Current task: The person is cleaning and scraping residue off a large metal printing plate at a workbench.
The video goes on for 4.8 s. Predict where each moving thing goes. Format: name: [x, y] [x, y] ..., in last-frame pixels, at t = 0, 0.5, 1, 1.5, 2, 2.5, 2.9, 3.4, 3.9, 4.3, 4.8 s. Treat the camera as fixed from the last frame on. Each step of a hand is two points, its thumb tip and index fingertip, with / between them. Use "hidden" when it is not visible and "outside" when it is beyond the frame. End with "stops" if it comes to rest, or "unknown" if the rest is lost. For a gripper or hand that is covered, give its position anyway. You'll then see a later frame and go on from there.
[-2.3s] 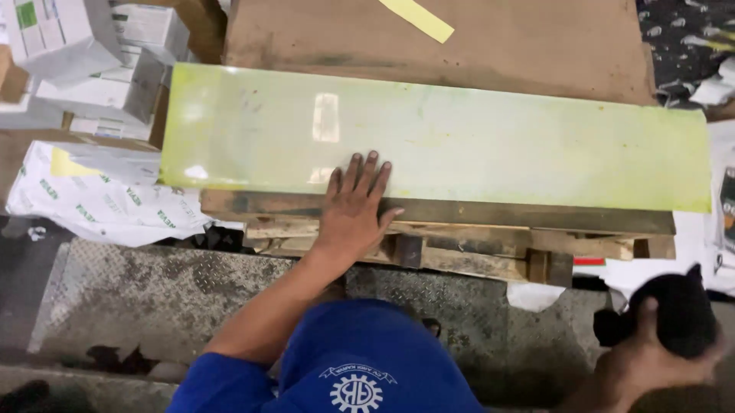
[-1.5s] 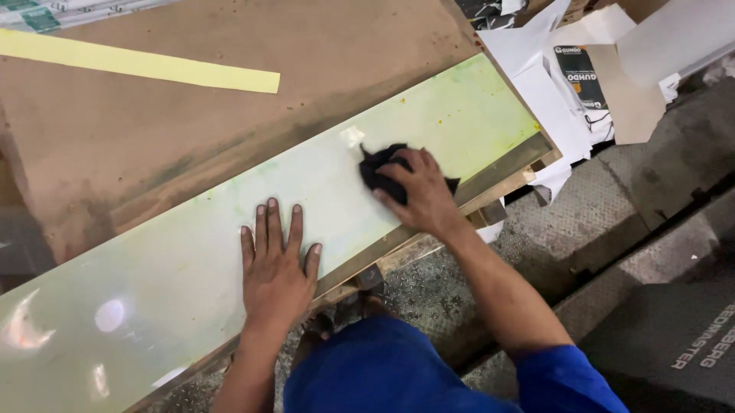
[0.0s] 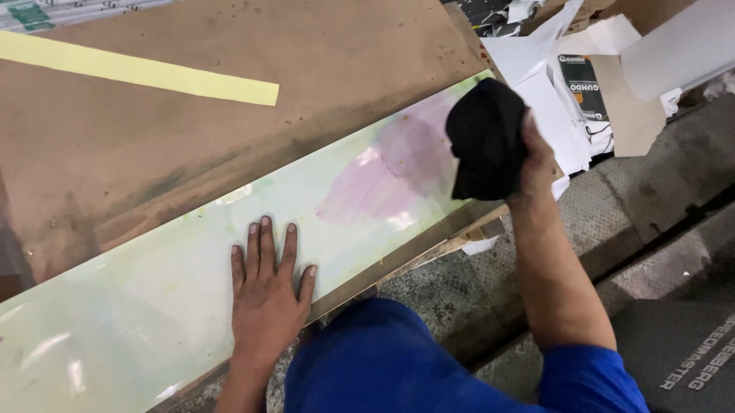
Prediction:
black cleaning rag: [487, 140] [331, 225] [336, 179] [386, 137] [447, 108] [517, 129] [486, 155] [418, 137] [431, 107] [465, 91] [367, 134]
left hand: [311, 268]/[289, 225] [307, 263]/[286, 222] [308, 265]/[278, 224] stops
right hand: [523, 114]/[489, 97] [332, 231]/[325, 198] [343, 184]/[342, 159] [368, 148]/[378, 124] [424, 108]/[441, 92] [504, 135]/[522, 127] [477, 166]/[486, 153] [415, 151]/[421, 132] [409, 118]/[417, 100] [448, 98]/[464, 83] [361, 151]/[363, 126]

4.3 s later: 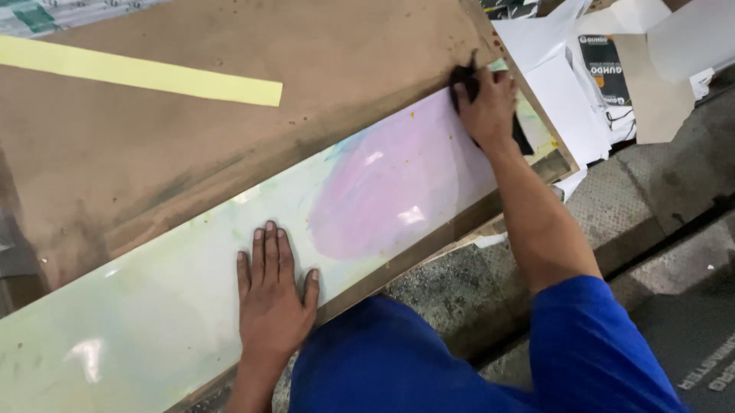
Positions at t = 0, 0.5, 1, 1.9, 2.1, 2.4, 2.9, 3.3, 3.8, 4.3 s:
black cleaning rag: [473, 89] [370, 137] [327, 204] [474, 97] [508, 96] [426, 175] [447, 180] [400, 198] [467, 130] [385, 156]
right hand: [455, 97]/[471, 80] [363, 155]/[366, 129] [326, 209]/[328, 183] [466, 93]/[483, 79] [493, 89]/[512, 76] [425, 173]/[432, 153] [447, 183]/[459, 162] [387, 210]/[402, 188] [467, 129]/[486, 113] [384, 159]/[392, 137]

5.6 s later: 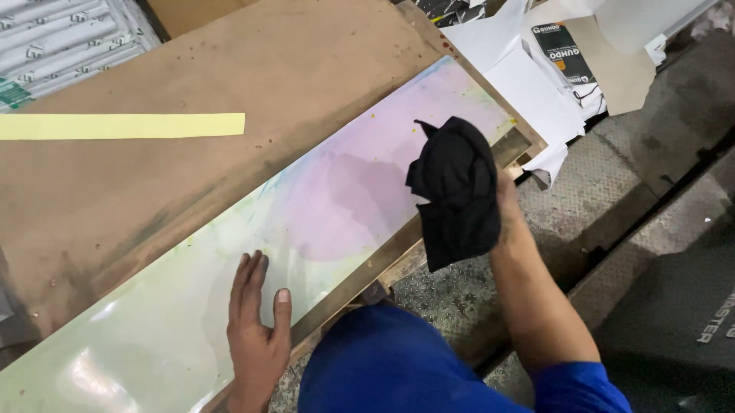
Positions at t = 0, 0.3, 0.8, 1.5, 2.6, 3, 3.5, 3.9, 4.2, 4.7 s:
black cleaning rag: [456, 189] [348, 254] [233, 286] [257, 270] hidden hidden hidden hidden hidden hidden
left hand: [285, 288]/[264, 257] [330, 301]/[305, 262] [223, 305]/[207, 280] [384, 308]/[354, 291] [500, 359]/[513, 346] [441, 327]/[448, 319] [434, 353]/[438, 344] outside/[441, 404] [452, 401]/[437, 382] [423, 353]/[408, 335]
right hand: [484, 155]/[454, 142] [371, 222]/[346, 211] [377, 284]/[364, 258] [529, 306]/[530, 302] outside outside outside outside outside outside

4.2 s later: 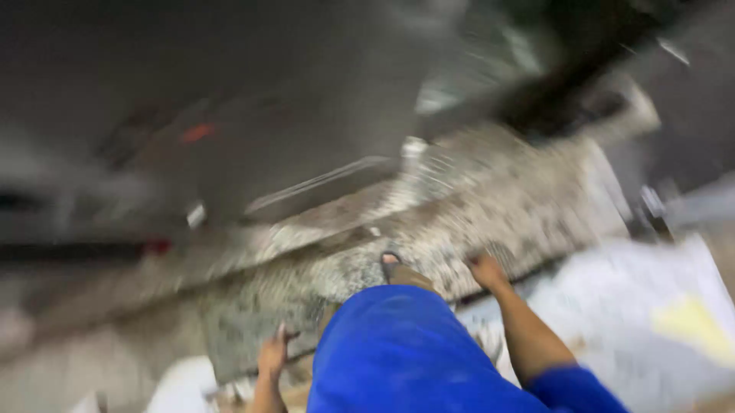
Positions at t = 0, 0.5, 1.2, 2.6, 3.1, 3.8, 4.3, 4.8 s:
left hand: [282, 324]/[291, 330] [293, 365]/[302, 377] [257, 407]/[278, 403] unknown
right hand: [466, 260]/[470, 258] [444, 235]/[443, 234] [337, 267]/[337, 260] unknown

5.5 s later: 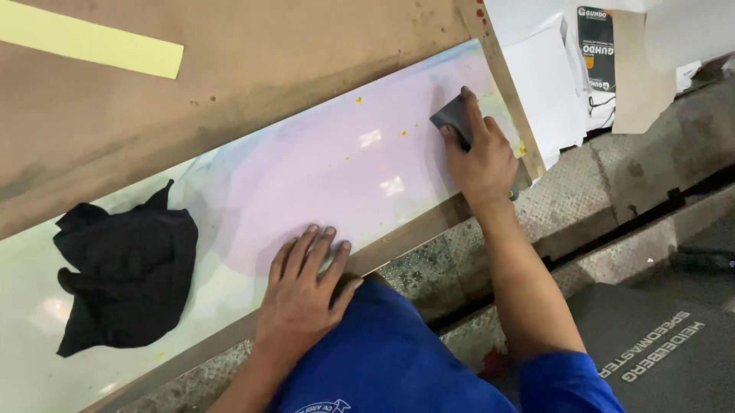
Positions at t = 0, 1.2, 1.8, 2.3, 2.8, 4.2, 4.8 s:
metal scraper with black and yellow handle: [469, 135] [451, 137] [459, 135] [437, 144] [437, 142] [398, 102] [391, 107]
right hand: [444, 131]/[468, 83] [436, 136]/[453, 89] [434, 136]/[451, 90] [416, 142]/[429, 95] [421, 141]/[434, 94] [376, 105]/[381, 55] [374, 108]/[378, 58]

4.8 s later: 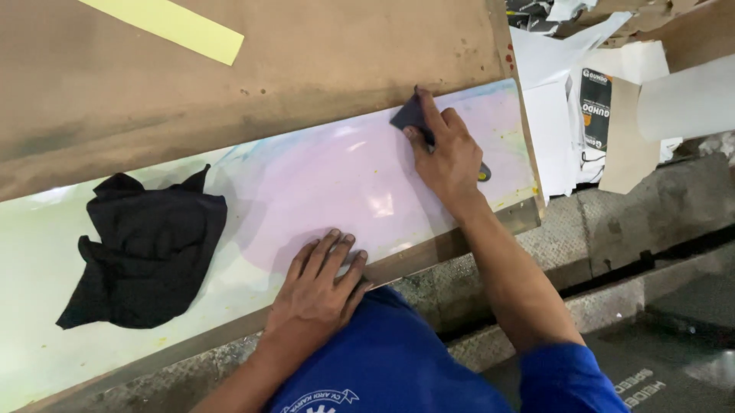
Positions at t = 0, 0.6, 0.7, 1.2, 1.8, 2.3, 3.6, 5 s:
metal scraper with black and yellow handle: [430, 134] [437, 135] [436, 122] [427, 137] [419, 159] [426, 164] [350, 209] [481, 244]
long glossy yellow-green printing plate: [232, 235] [232, 235] [232, 235] [232, 235] [232, 235] [232, 235] [213, 255] [240, 233]
left hand: [368, 289]/[362, 256] [366, 288]/[361, 253] [366, 288]/[361, 253] [367, 286]/[361, 252] [368, 284]/[363, 252] [368, 286]/[362, 252] [283, 309]/[267, 266] [316, 314]/[312, 274]
right hand: [412, 132]/[427, 88] [417, 132]/[430, 87] [417, 127]/[432, 84] [407, 140]/[414, 98] [397, 165]/[402, 126] [395, 169]/[400, 130] [329, 193]/[338, 156] [470, 224]/[499, 199]

